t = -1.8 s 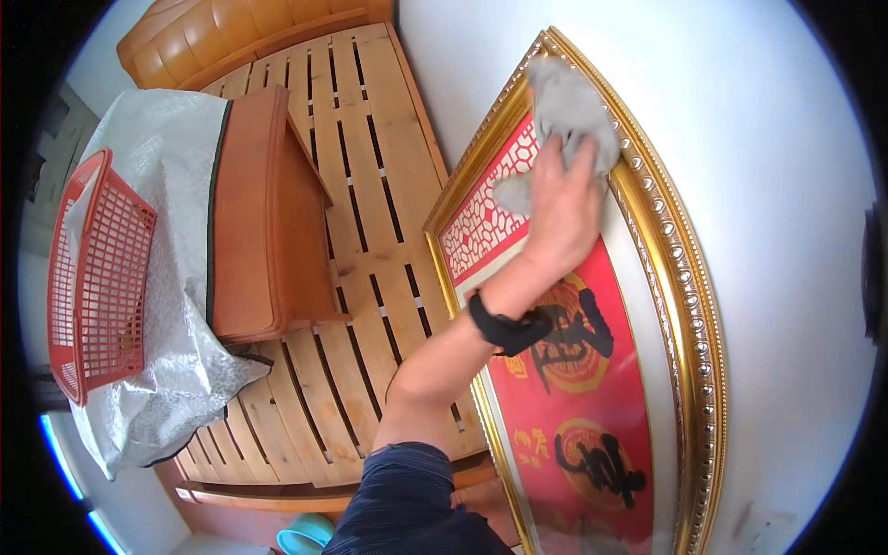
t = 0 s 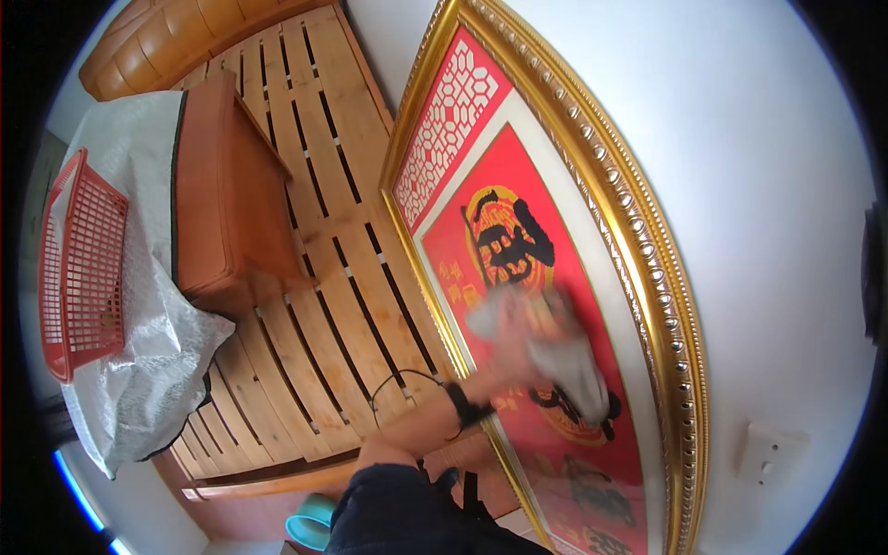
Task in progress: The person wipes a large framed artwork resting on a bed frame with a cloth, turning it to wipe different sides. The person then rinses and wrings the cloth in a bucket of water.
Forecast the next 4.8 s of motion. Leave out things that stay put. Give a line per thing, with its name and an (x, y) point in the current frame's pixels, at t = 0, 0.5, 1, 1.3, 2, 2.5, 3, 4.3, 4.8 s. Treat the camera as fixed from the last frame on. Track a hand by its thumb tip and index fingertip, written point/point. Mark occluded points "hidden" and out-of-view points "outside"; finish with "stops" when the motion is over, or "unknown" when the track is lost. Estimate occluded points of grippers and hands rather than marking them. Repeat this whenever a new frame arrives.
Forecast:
gold-framed red calligraphy artwork: (583, 444) (581, 442) (603, 475) (614, 490) (622, 485) (612, 496) (608, 498) (587, 481) (577, 474)
grey cleaning cloth: (555, 347) (426, 313) (387, 206) (375, 197) (383, 238) (395, 280) (382, 245) (356, 202) (378, 244)
left hand: (532, 365)/(532, 328) (459, 325)/(443, 313) (406, 220)/(393, 215) (381, 195)/(376, 194) (398, 248)/(392, 242) (408, 295)/(405, 296) (395, 258)/(392, 259) (365, 199)/(358, 192) (380, 248)/(383, 240)

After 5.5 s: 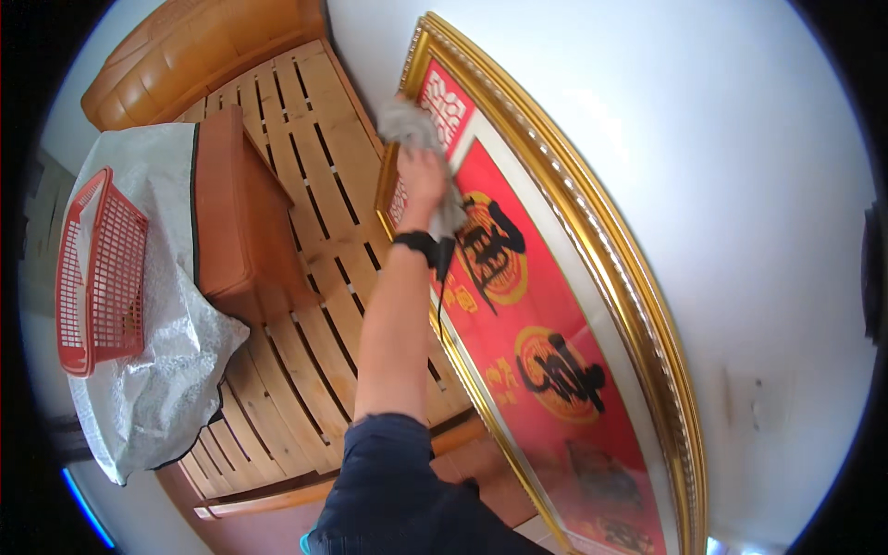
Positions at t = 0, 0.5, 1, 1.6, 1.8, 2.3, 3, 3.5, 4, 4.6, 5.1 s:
gold-framed red calligraphy artwork: (583, 427) (571, 397) (561, 382) (571, 377) (584, 374) (578, 375) (570, 366) (565, 365) (578, 413) (610, 489) (567, 400)
grey cleaning cloth: (416, 139) (543, 302) (521, 325) (515, 428) (559, 388) (474, 385) (514, 346) (571, 459) (594, 409) (620, 548) (636, 478)
left hand: (433, 149)/(418, 135) (566, 338)/(558, 317) (543, 334)/(537, 329) (537, 429)/(528, 424) (588, 415)/(572, 395) (499, 399)/(484, 394) (533, 377)/(510, 360) (607, 475)/(589, 458) (629, 425)/(613, 396) outside (637, 468)/(650, 462)

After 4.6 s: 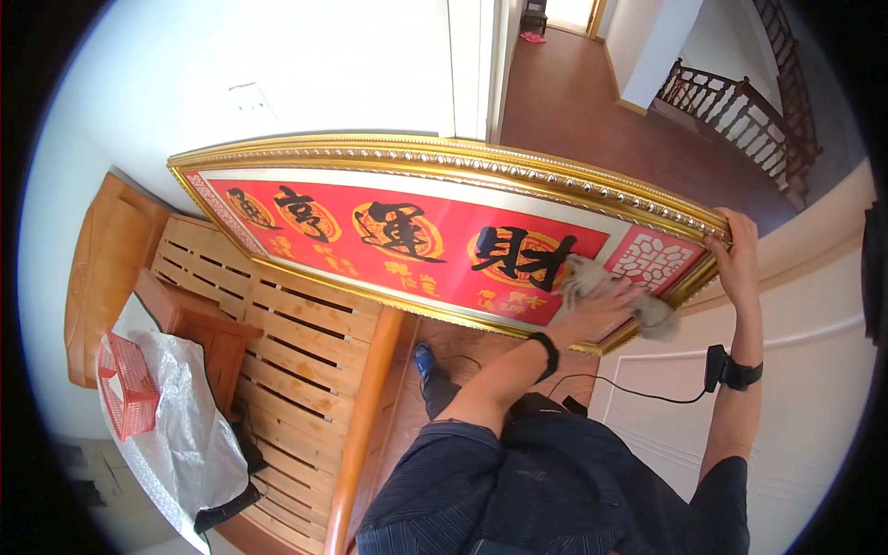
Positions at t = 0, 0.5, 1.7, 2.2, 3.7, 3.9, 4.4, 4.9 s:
gold-framed red calligraphy artwork: (395, 233) (352, 225) (400, 240) (497, 225) (397, 230) (384, 231) (366, 233) (554, 222)
grey cleaning cloth: (604, 289) (416, 208) (587, 335) (594, 218) (411, 311) (477, 328) (523, 342) (618, 304)
left hand: (616, 313)/(630, 300) (414, 203)/(393, 186) (574, 312)/(586, 313) (639, 246)/(615, 225) (428, 311)/(417, 312) (502, 324)/(492, 323) (522, 328)/(519, 319) (604, 321)/(610, 282)
right hand: (715, 237)/(720, 209) (730, 241)/(735, 217) (719, 231)/(722, 200) (708, 232)/(715, 200) (745, 242)/(744, 215) (743, 237)/(743, 210) (729, 241)/(730, 204) (756, 262)/(753, 237)

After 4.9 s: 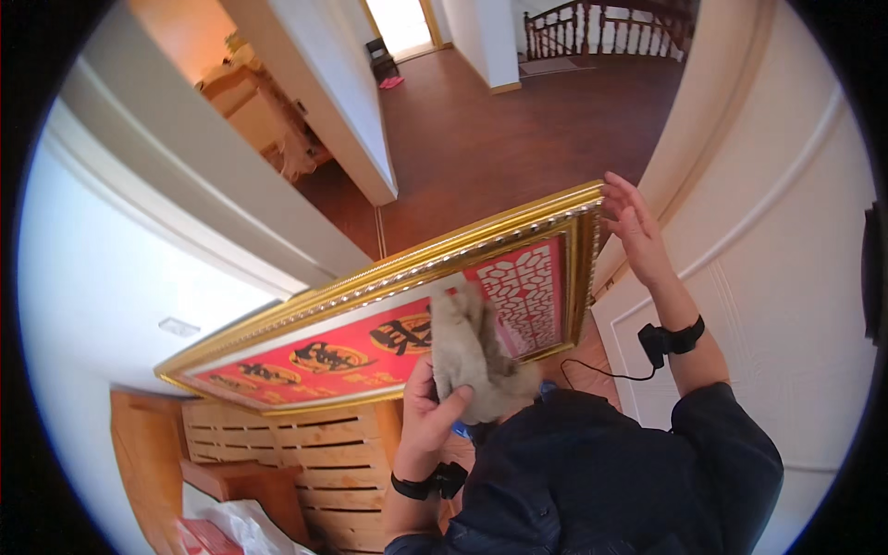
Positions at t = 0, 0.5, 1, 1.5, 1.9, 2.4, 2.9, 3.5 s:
gold-framed red calligraphy artwork: (347, 354) (435, 345) (436, 321) (443, 328) (437, 325) (443, 334) (423, 345) (421, 336)
grey cleaning cloth: (472, 358) (676, 284) (575, 262) (580, 348) (559, 357) (543, 362) (523, 388) (433, 409)
left hand: (464, 380)/(453, 345) (602, 261)/(595, 190) (507, 251)/(482, 232) (501, 252)/(477, 228) (502, 252)/(476, 231) (519, 241)/(500, 219) (511, 240)/(484, 221) (519, 244)/(496, 215)
right hand: (625, 205)/(616, 173) (684, 294)/(683, 250) (568, 282)/(592, 245) (573, 350)/(579, 334) (575, 336)/(577, 341) (539, 350)/(551, 358) (546, 374)/(540, 373) (440, 388)/(435, 390)

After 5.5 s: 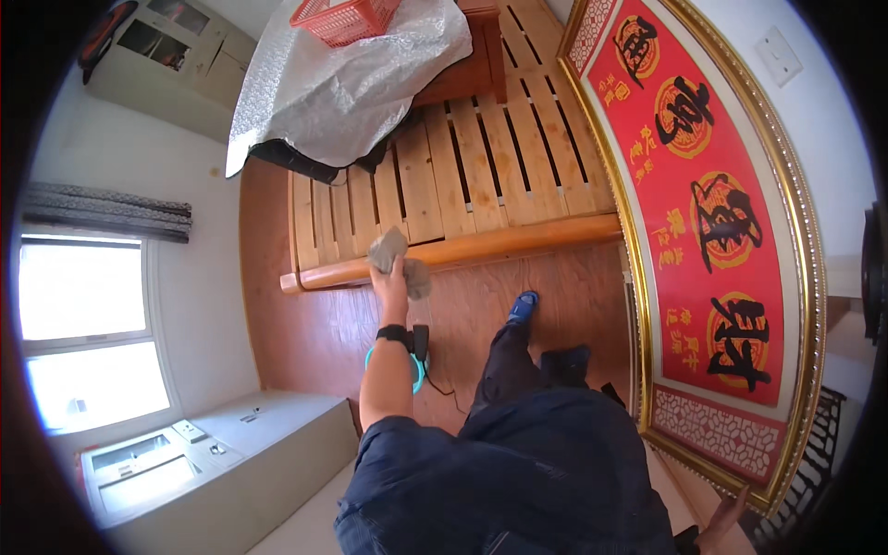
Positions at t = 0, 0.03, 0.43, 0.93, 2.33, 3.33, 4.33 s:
gold-framed red calligraphy artwork: (701, 194) (701, 195) (710, 184) (702, 186) (723, 178) (702, 177) (649, 94)
grey cleaning cloth: (395, 258) (396, 251) (440, 212) stops
left hand: (401, 258)/(386, 258) (402, 252)/(387, 252) (491, 282)/(486, 282) (662, 280)/(658, 268) (778, 208)/(797, 175) (750, 213)/(754, 169) (692, 100)/(690, 59)
right hand: (749, 483)/(749, 474) (749, 483)/(749, 474) (747, 487)/(748, 479) (741, 500)/(747, 486) unknown

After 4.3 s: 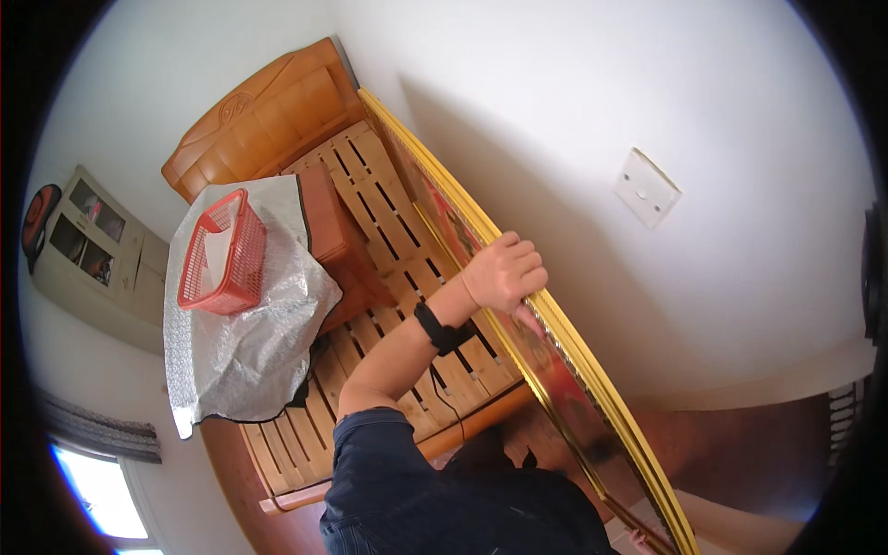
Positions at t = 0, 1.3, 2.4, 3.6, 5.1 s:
gold-framed red calligraphy artwork: (502, 312) (432, 183) (446, 169) (439, 166) (439, 166)
left hand: (538, 326)/(526, 279) (395, 129)/(403, 102) (441, 148)/(439, 119) (432, 471)/(430, 468) (395, 436)/(382, 421)

